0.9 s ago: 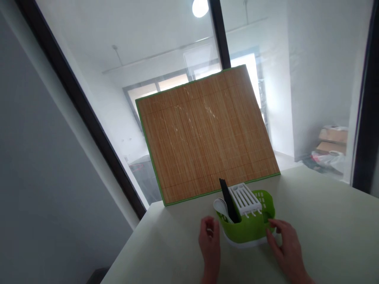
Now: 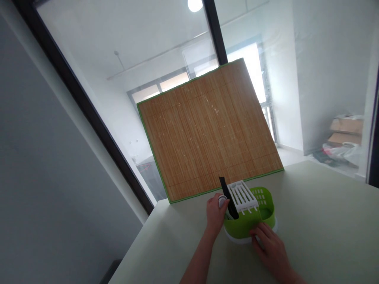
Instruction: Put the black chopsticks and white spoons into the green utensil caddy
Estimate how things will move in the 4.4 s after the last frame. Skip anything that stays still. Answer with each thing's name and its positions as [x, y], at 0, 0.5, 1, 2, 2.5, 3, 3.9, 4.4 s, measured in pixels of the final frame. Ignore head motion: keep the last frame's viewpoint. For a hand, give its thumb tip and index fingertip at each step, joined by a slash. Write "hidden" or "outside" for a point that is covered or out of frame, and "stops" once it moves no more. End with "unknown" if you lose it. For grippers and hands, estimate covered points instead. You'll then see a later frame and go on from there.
bunch of white spoons: [223, 204] [195, 200] [165, 283] outside stops
bunch of black chopsticks: [229, 200] [229, 200] [229, 200] [230, 200] [225, 201] [173, 201] outside outside
left hand: [228, 200]/[225, 201] [195, 181]/[192, 180] [171, 259]/[173, 251] [220, 184]/[217, 183] [220, 179]/[226, 185] [177, 176]/[179, 178] [151, 259]/[152, 260] [154, 252]/[147, 259]
right hand: [254, 237]/[251, 237] [254, 238]/[251, 236] [252, 242]/[249, 240] [253, 241]/[249, 241] [251, 241]/[247, 242] [252, 242]/[249, 243] [251, 245]/[248, 246] [252, 246]/[248, 246]

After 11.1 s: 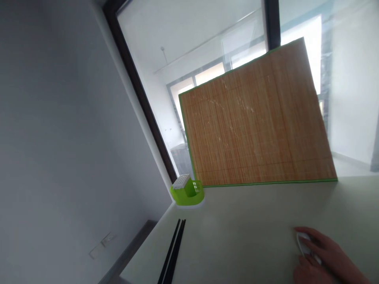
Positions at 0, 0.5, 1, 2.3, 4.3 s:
bunch of white spoons: [309, 252] [317, 264] [308, 262] [329, 269] [329, 269]
bunch of black chopsticks: [173, 252] [173, 252] [173, 252] [225, 256] [288, 257]
right hand: [302, 237]/[295, 230] [314, 238]/[311, 232] [304, 240]/[299, 230] [287, 274]/outside [310, 243]/[314, 249]

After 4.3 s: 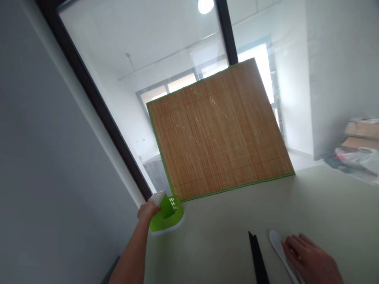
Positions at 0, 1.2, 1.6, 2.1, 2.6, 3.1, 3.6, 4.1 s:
green utensil caddy: [166, 215] [259, 204] [258, 208] stops
bunch of black chopsticks: [259, 261] [259, 261] [259, 261] [259, 261] [268, 277] outside outside outside
pair of black chopsticks: hidden hidden hidden hidden hidden [269, 273] [266, 273] [255, 276]
left hand: [161, 207]/[156, 201] [267, 196]/[249, 182] [270, 201]/[250, 186] [265, 258]/[253, 252] outside outside outside outside
right hand: [285, 245]/[289, 250] [281, 247]/[285, 254] [280, 249]/[285, 257] [280, 252]/[286, 260] [278, 258]/[284, 268] [276, 261]/[281, 270] [271, 268]/[274, 277] [263, 274]/[263, 277]

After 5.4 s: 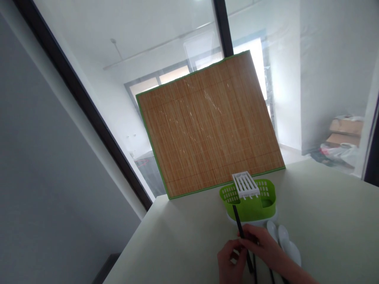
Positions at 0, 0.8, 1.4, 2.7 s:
pair of black chopsticks: [243, 238] [218, 198] [232, 186] [234, 188]
left hand: [244, 249]/[246, 245] [223, 203]/[222, 203] [234, 192]/[233, 193] [230, 194]/[230, 193]
right hand: [241, 240]/[243, 243] [252, 226]/[246, 224] [246, 240]/[243, 240] [248, 236]/[247, 238]

